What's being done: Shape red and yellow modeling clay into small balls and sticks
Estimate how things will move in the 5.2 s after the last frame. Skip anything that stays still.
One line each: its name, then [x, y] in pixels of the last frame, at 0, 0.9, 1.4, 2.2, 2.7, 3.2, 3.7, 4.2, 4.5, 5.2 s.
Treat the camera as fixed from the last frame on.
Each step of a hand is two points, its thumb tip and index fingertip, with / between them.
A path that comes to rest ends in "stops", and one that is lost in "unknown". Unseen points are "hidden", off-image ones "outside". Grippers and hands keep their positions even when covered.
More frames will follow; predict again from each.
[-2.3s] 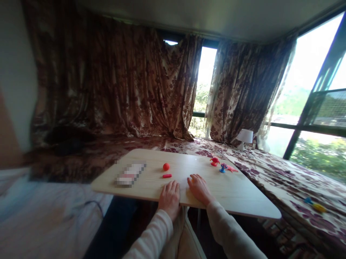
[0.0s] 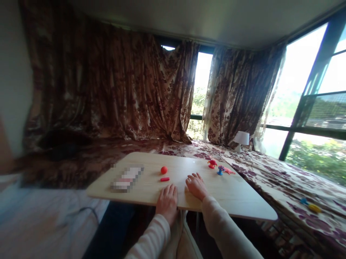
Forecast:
yellow modeling clay: hidden [197, 191] hidden hidden hidden hidden hidden [199, 198] stops
left hand: [177, 203]/[176, 187] [177, 204]/[176, 188] [175, 205]/[177, 187] [175, 204]/[177, 187] [175, 202]/[177, 188] [165, 201]/[176, 191] [165, 198]/[176, 191] [164, 200]/[177, 191] [165, 200]/[177, 191] [163, 207]/[175, 194]

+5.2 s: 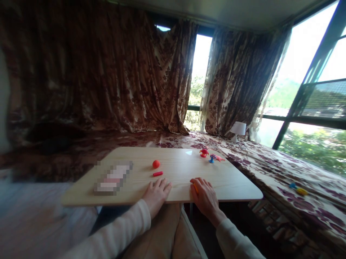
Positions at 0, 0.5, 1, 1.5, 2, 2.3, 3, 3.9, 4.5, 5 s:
yellow modeling clay: [195, 189] [186, 177] hidden hidden hidden hidden hidden hidden hidden [188, 188]
left hand: [160, 197]/[172, 185] [168, 206]/[172, 183] [166, 199]/[172, 181] stops
right hand: [193, 186]/[190, 183] [186, 175]/[184, 172] [187, 172]/[185, 174] [179, 172]/[179, 173] [183, 184]/[180, 176] [180, 172]/[181, 171] [174, 175]/[175, 171] [177, 173]/[175, 171] [178, 184]/[176, 188] [189, 182]/[184, 176]

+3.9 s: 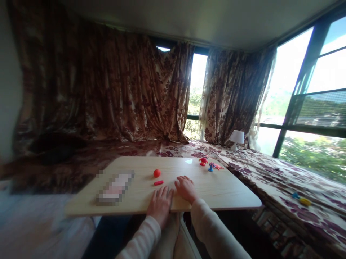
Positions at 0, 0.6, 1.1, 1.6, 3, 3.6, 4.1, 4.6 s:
right hand: [178, 182]/[175, 181] [179, 193]/[176, 198] [189, 192]/[184, 186] [177, 182]/[176, 185] [178, 186]/[177, 182] [179, 192]/[175, 189] [190, 195]/[186, 187] [188, 183]/[185, 185]

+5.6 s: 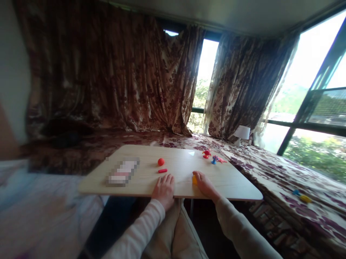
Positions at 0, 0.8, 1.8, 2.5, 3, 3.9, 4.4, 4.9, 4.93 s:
yellow modeling clay: [195, 181] [193, 184] [182, 173] [178, 173] [179, 174] [179, 173] [179, 176] stops
left hand: [172, 194]/[175, 178] [172, 194]/[176, 178] [183, 177]/[182, 170] [179, 178]/[179, 169] [181, 179]/[180, 171] [181, 178]/[179, 169] [182, 179]/[181, 174] stops
right hand: [196, 174]/[191, 174] [195, 176]/[193, 171] [185, 167]/[182, 170] [181, 175]/[180, 170] [180, 175]/[179, 170] [184, 171]/[181, 170] [184, 171]/[180, 171] [183, 171]/[177, 173] [183, 172]/[177, 172]

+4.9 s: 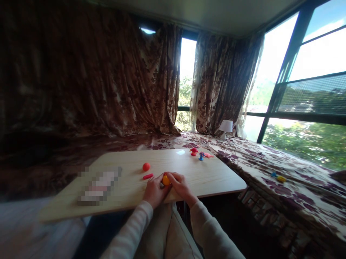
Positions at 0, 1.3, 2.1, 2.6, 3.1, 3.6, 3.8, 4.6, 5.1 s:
left hand: [170, 184]/[169, 175] [170, 184]/[169, 176] [167, 180]/[166, 172] [164, 177]/[163, 182] [162, 193]/[166, 184] [160, 183]/[162, 177] [168, 199]/[173, 188] [173, 179]/[171, 174] [172, 191]/[175, 183]
right hand: [167, 175]/[163, 176] [166, 175]/[168, 179] [170, 172]/[168, 178] [173, 171]/[171, 173] [175, 169]/[172, 172] [181, 167]/[176, 169] stops

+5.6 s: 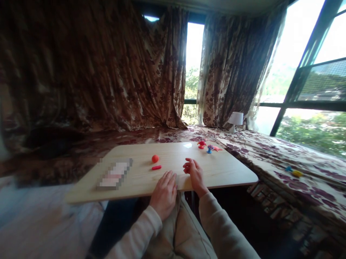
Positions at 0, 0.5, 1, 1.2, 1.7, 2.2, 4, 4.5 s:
left hand: [175, 184]/[176, 174] [171, 175]/[172, 171] [181, 168]/[182, 168] [176, 178]/[177, 172] [178, 169]/[179, 170] [190, 175]/[191, 173] unknown
right hand: [190, 159]/[186, 160] [189, 159]/[185, 160] [191, 159]/[186, 160] [190, 160]/[186, 161] [191, 160]/[187, 160] [194, 159]/[190, 159] [174, 172]/[172, 164] [174, 172]/[174, 166]

